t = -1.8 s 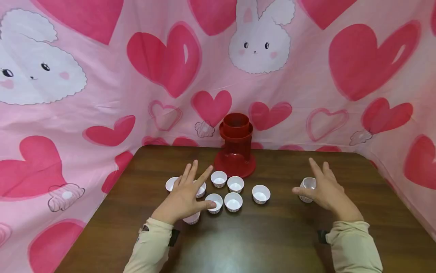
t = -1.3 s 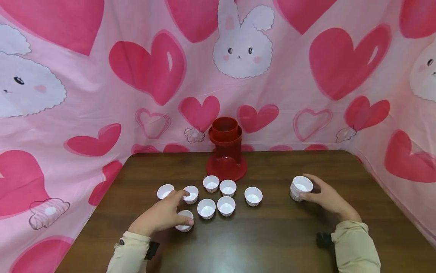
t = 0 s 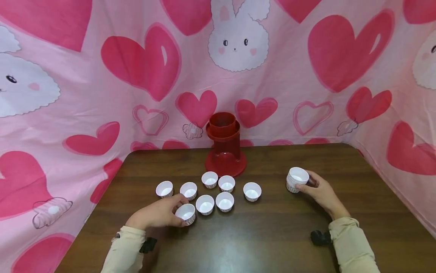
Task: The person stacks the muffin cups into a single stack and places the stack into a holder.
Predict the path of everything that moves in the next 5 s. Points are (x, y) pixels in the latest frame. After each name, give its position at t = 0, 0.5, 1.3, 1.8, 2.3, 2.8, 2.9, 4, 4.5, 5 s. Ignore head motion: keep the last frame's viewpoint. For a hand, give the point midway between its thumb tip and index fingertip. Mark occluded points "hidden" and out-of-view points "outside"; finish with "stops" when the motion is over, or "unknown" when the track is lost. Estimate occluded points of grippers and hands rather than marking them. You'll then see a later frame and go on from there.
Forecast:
white paper muffin cup: (185, 215) (184, 205) (186, 201) (187, 201) (186, 201) (186, 199) (185, 199) (186, 198) (189, 193) (204, 179)
left hand: (186, 218) (185, 208) (187, 203) (187, 203) (186, 202) (185, 200) (185, 200) (186, 200) (190, 194) (203, 179)

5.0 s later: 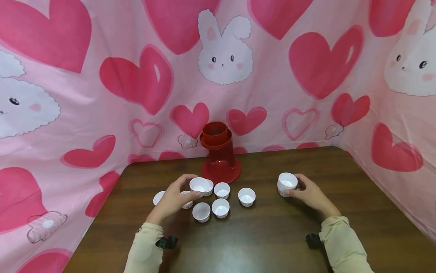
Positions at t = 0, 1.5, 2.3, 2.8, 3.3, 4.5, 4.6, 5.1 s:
white paper muffin cup: (199, 187) (243, 175) (264, 173) (275, 174) (285, 174) (288, 182) stops
left hand: (199, 186) (242, 176) (264, 175) (276, 174) (286, 175) (283, 177) (282, 176) (250, 179)

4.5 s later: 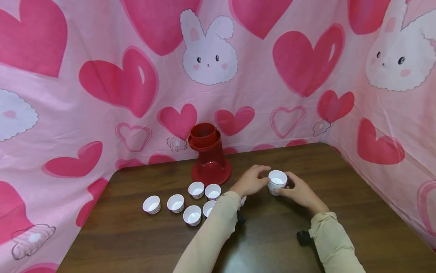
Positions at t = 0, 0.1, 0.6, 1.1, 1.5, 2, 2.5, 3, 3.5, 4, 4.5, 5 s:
white paper muffin cup: (152, 205) (152, 205) (152, 205) (152, 205) (152, 205) (149, 204) (150, 203) (151, 200) (149, 198) (148, 193) (149, 188) (154, 186)
left hand: (272, 176) (271, 175) (238, 179) (171, 185) (150, 202) (152, 204) (152, 204) (152, 201) (152, 199) (150, 191) (149, 187) (154, 183)

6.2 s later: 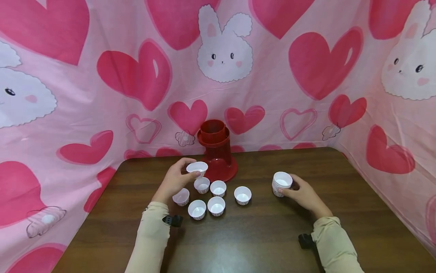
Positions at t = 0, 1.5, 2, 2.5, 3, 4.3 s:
white paper muffin cup: (197, 170) (239, 168) (258, 171) (272, 173) (281, 174) (281, 182)
left hand: (197, 168) (240, 166) (259, 169) (275, 171) (282, 172) (284, 180)

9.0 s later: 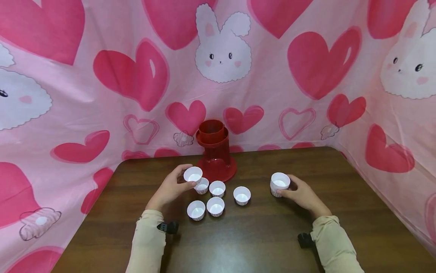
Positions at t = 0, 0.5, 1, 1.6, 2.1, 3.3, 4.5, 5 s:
white paper muffin cup: (193, 176) (220, 173) (238, 176) (262, 172) (273, 175) (281, 181) stops
left hand: (193, 175) (221, 173) (239, 175) (262, 171) (274, 174) (284, 180) (265, 181) (206, 196)

